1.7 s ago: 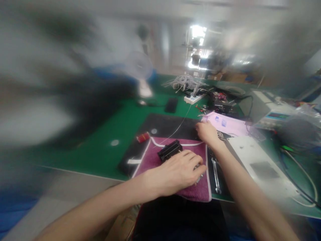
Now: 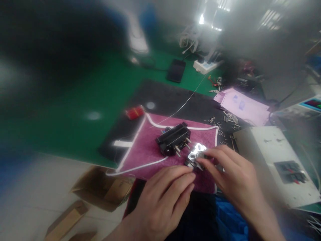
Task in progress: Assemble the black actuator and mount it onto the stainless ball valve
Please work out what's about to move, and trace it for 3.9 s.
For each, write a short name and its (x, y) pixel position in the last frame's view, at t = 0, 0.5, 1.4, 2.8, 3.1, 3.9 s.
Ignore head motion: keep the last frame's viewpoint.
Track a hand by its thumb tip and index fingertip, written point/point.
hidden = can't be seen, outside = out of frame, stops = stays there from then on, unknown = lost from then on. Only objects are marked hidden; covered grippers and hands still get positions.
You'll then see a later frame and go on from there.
black actuator with white cable: (174, 139) (174, 139) (174, 139) (175, 135) (175, 133) (191, 143)
left hand: (187, 187)/(196, 176) (191, 186)/(203, 174) (192, 175)/(202, 157) (169, 148)/(162, 130) (169, 141)/(161, 126) (180, 154)/(185, 138)
right hand: (203, 162)/(203, 158) (202, 161)/(205, 164) (197, 160)/(200, 143) (194, 158)/(201, 141) (194, 157)/(205, 143) (194, 165)/(206, 145)

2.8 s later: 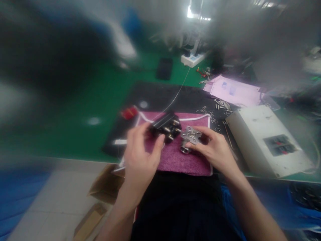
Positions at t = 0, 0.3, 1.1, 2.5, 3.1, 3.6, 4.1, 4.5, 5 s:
black actuator with white cable: (165, 127) (165, 125) (178, 130) (297, 185) (186, 124) (186, 127) (192, 135) (196, 136) (196, 135)
stainless ball valve: (191, 139) (192, 139) (194, 141) (200, 144) (200, 144) (200, 144) (203, 147) (203, 148) (200, 148)
left hand: (161, 138)/(152, 123) (160, 133)/(150, 120) (170, 141)/(170, 126) (301, 218)/(285, 139) (185, 129)/(189, 117) (197, 143)/(185, 123) (179, 165)/(199, 111) (178, 155)/(208, 118) (177, 154)/(211, 119)
right hand: (186, 145)/(192, 130) (186, 144)/(195, 131) (187, 151)/(196, 132) outside/(281, 149) (211, 163)/(222, 138) (195, 160)/(206, 131) (191, 150)/(201, 130) (193, 149)/(200, 136) (191, 151)/(199, 140)

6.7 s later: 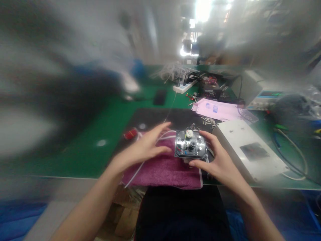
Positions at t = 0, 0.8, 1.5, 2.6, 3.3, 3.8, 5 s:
white test box with terminals: (248, 150) (248, 150) (245, 142) (241, 144) stops
left hand: (171, 148)/(172, 123) (224, 134)/(223, 136) (279, 186)/(283, 177) (255, 152)/(256, 152) (248, 147)/(250, 146) (257, 162)/(255, 147) (249, 160)/(249, 147)

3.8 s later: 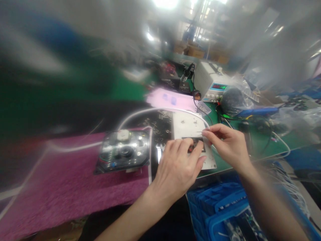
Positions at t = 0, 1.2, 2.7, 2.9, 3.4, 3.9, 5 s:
left hand: (203, 158)/(203, 143) (197, 158)/(197, 144) (195, 159)/(192, 144) (195, 159)/(193, 144) (195, 160)/(193, 144) (179, 187)/(183, 176) (131, 181)/(114, 127)
right hand: (205, 133)/(206, 133) (201, 137)/(202, 136) (197, 137)/(199, 136) (197, 137)/(198, 136) (196, 137)/(196, 137) (205, 131)/(204, 128) (200, 125)/(200, 123)

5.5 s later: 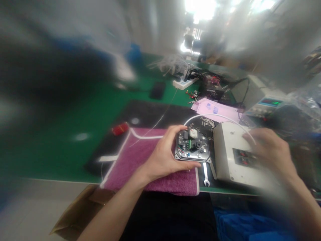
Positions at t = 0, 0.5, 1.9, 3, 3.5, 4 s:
left hand: (198, 167)/(188, 129) (196, 167)/(186, 129) (197, 170)/(184, 129) (198, 173)/(185, 130) (199, 174)/(184, 128) (200, 162)/(175, 136)
right hand: (248, 138)/(248, 136) (248, 137)/(246, 136) (245, 136)/(244, 135) (246, 138)/(247, 133) (256, 135)/(256, 132) (195, 183)/(211, 156)

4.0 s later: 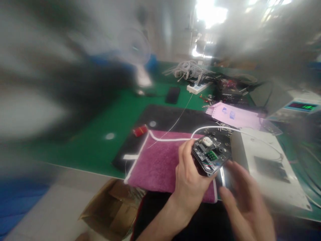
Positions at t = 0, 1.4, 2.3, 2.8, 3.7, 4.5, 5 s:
black actuator with white cable: (211, 153) (210, 153) (207, 155) (206, 156) (195, 157) (182, 156) (183, 162)
left hand: (218, 167)/(193, 140) (208, 173)/(191, 138) (191, 169)/(188, 150) (195, 161)/(193, 146) (191, 138)/(202, 137) (182, 132)/(187, 136) (184, 135)/(187, 139)
right hand: (213, 189)/(229, 162) (236, 163)/(214, 159) (211, 171)/(206, 160) (225, 159)/(212, 149) (199, 178)/(204, 157) (188, 173)/(187, 162) (175, 186)/(184, 162)

